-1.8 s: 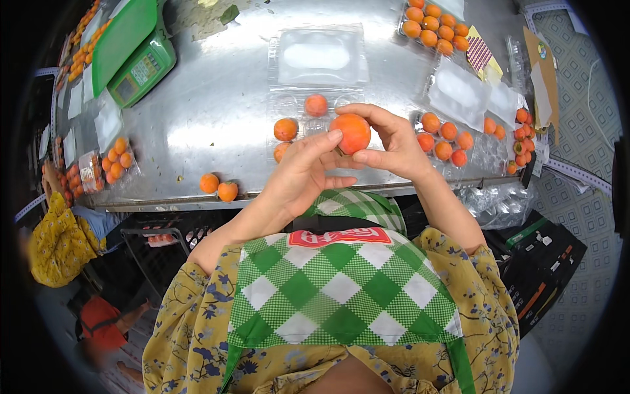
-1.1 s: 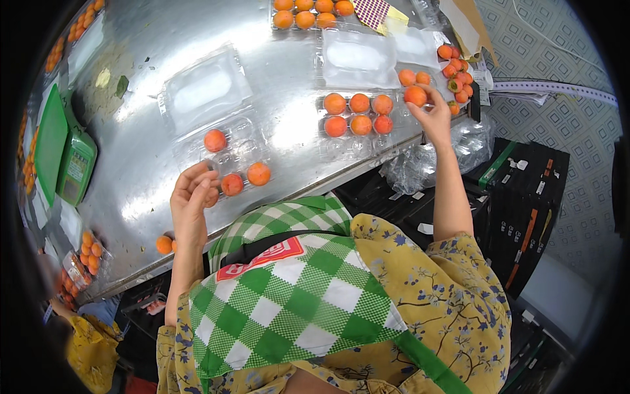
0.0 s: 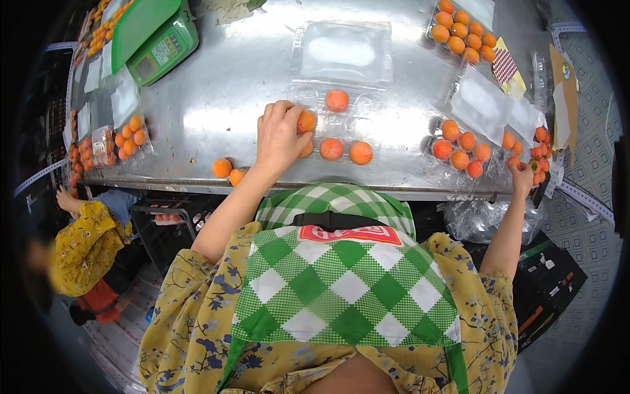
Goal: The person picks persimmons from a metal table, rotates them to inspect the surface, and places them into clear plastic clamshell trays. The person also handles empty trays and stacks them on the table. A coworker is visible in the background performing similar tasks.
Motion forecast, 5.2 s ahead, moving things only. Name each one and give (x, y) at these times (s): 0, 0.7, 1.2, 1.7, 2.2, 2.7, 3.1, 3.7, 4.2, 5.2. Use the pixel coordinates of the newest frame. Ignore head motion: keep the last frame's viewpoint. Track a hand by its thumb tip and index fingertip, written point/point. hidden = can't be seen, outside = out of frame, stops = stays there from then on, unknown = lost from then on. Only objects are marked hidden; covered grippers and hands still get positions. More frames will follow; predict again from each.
reddish persimmon: (337, 100) (340, 100) (341, 103) (371, 130) (390, 127) (375, 133) (412, 131) (407, 151) (408, 153) (405, 158)
left hand: (305, 134)/(302, 109) (335, 111)/(343, 96) (340, 112)/(338, 91) (356, 152)/(357, 100) (382, 157)/(378, 107) (342, 112)/(390, 135) (356, 124)/(376, 141) (393, 173)/(403, 126) (392, 173)/(406, 134) (389, 175)/(401, 115)
right hand: (511, 162)/(520, 165) (518, 159)/(527, 161) (459, 124)/(455, 114) (383, 136)/(357, 127) (380, 137)/(400, 106) (374, 169)/(379, 107) (414, 136)/(395, 113) (404, 155)/(390, 127) (402, 155)/(386, 126) (432, 147)/(388, 145)

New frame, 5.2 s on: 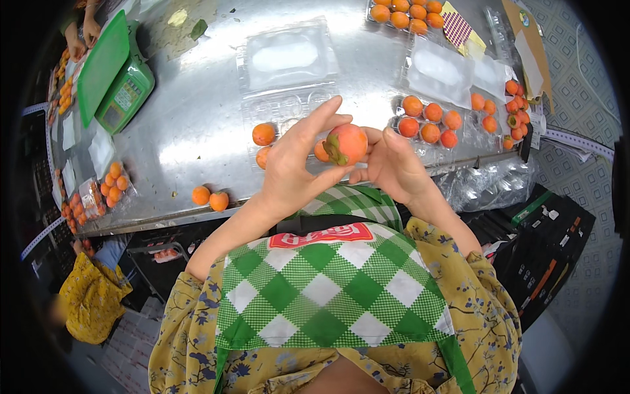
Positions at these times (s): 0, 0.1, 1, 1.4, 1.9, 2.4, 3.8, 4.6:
reddish persimmon: (346, 145) (354, 148) (386, 158) (382, 160) (433, 155) (447, 157) stops
orange persimmon with green calyx: (322, 151) (322, 151) (322, 151) (322, 151) (322, 151) (322, 151) (342, 139) (325, 139)
left hand: (348, 166)/(340, 104) (346, 166)/(354, 115) (363, 161)/(364, 141) (365, 174)/(362, 140) (355, 169)/(352, 134) (274, 148)/(267, 124) (304, 163)/(296, 127) (302, 131)/(324, 130)
right hand: (385, 127)/(343, 136) (378, 130)/(338, 141) (375, 181)/(375, 138) (370, 184)/(374, 142) (419, 168)/(431, 143) (442, 163)/(453, 151) (365, 124)/(334, 132) (342, 156)/(347, 113)

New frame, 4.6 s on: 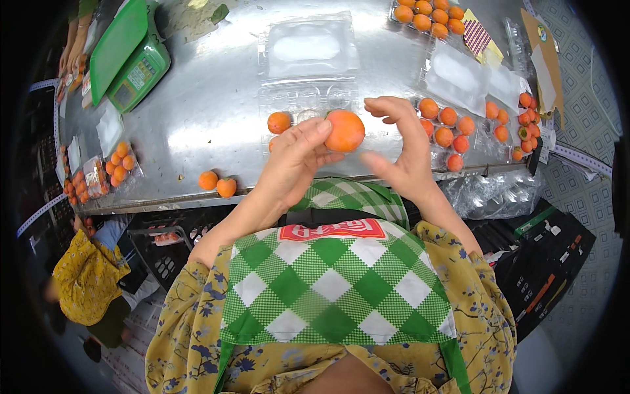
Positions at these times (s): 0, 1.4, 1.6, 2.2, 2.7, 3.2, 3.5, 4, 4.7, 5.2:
orange persimmon with green calyx: (344, 131) (363, 145) (359, 141) (359, 141) (362, 143) (361, 144) (361, 144) (360, 144) (316, 137) (260, 150)
left hand: (322, 121)/(342, 122) (362, 169)/(364, 123) (357, 161)/(354, 120) (355, 159)/(358, 119) (350, 151)/(355, 122) (350, 149)/(354, 121) (345, 144)/(349, 124) (342, 143)/(346, 122) (301, 135)/(320, 119) (251, 157)/(266, 136)
right hand: (360, 149)/(368, 107) (377, 119)/(346, 144) (375, 143)/(358, 128) (367, 157)/(358, 125) (364, 154)/(359, 126) (377, 150)/(362, 126) (362, 165)/(373, 119) (351, 162)/(364, 123) (333, 159)/(340, 111) (332, 156)/(331, 132)

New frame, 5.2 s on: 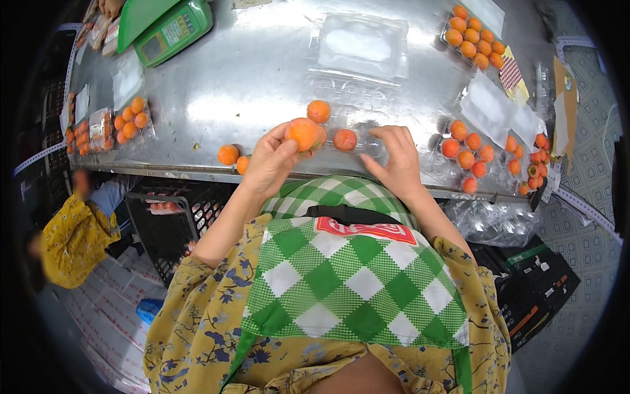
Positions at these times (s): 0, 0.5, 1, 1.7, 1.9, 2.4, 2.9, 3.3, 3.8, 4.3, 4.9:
orange persimmon with green calyx: (302, 134) (283, 153) (278, 163) (278, 165) (285, 143) stops
red-orange persimmon: (345, 140) (346, 140) (349, 143) (394, 144) (390, 147) (382, 146) (388, 142) (401, 152) (446, 160) (508, 182) (507, 181)
left hand: (295, 139)/(309, 121) (288, 165)/(280, 138) (279, 174)/(283, 151) (280, 177)/(281, 152) (307, 172)/(304, 148) (371, 148)/(376, 120) (375, 159)/(375, 106) (390, 167)/(390, 115) (392, 162)/(386, 120) (329, 135)/(327, 112) (315, 147)/(317, 121)
right hand: (367, 156)/(373, 132) (349, 155)/(349, 127) (352, 153)/(356, 129) (409, 158)/(379, 121) (393, 171)/(380, 121) (382, 169)/(376, 125) (381, 166)/(384, 120) (389, 174)/(398, 131) (436, 174)/(448, 144) (503, 181)/(513, 182) (509, 175)/(525, 176)

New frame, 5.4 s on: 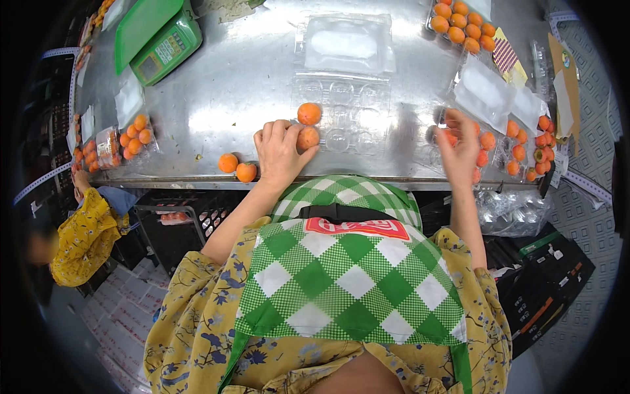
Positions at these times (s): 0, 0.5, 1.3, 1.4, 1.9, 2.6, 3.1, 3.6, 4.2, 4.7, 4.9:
pale orange persimmon: (307, 139) (333, 155) (384, 130) (384, 130) (384, 133) (475, 147) (508, 168) (503, 162) (506, 162) stops
bright orange persimmon: (309, 113) (309, 113) (309, 113) (309, 113) (309, 113) (309, 113) (309, 113) (309, 115) (310, 112) (364, 154) (385, 135)
left hand: (312, 149)/(302, 130) (334, 173)/(326, 136) (363, 143)/(372, 119) (369, 144)/(374, 116) (370, 150)/(368, 112) (365, 146)/(369, 126) (318, 130)/(320, 117) (306, 133)/(306, 104) (310, 129)/(309, 100) (361, 179)/(368, 131) (361, 155)/(359, 106)
right hand: (437, 129)/(448, 112) (360, 138)/(330, 154) (371, 153)/(394, 98) (371, 155)/(393, 97) (386, 151)/(385, 110) (453, 158)/(470, 135) (498, 168)/(513, 165) (499, 163)/(512, 160) (489, 141)/(498, 131) (387, 141)/(353, 149) (379, 152)/(379, 120)

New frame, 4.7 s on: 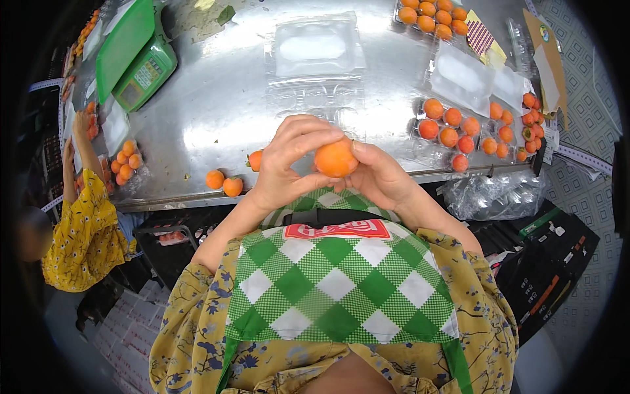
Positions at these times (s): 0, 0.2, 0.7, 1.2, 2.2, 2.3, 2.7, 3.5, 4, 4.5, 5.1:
bright orange persimmon: (336, 157) (354, 135) (368, 127) (358, 135) (343, 134) (343, 133) (350, 137) (372, 138) (364, 140) (357, 132) (345, 134)
left hand: (337, 181)/(337, 133) (331, 158)/(326, 110) (346, 138)/(354, 112) (345, 147)/(353, 110) (311, 117)/(350, 118) (308, 114)/(350, 118) (348, 152)/(335, 96) (338, 141)/(332, 95) (353, 153)/(353, 101) (348, 141)/(344, 99) (334, 129)/(346, 105)
right hand: (356, 141)/(326, 152) (350, 152)/(348, 120) (358, 143)/(374, 103) (364, 164)/(369, 95) (367, 122)/(358, 102) (387, 108)/(375, 104) (393, 115)/(368, 128) (365, 158)/(373, 119) (372, 157)/(375, 113) (371, 159)/(374, 110) (346, 157)/(346, 112)

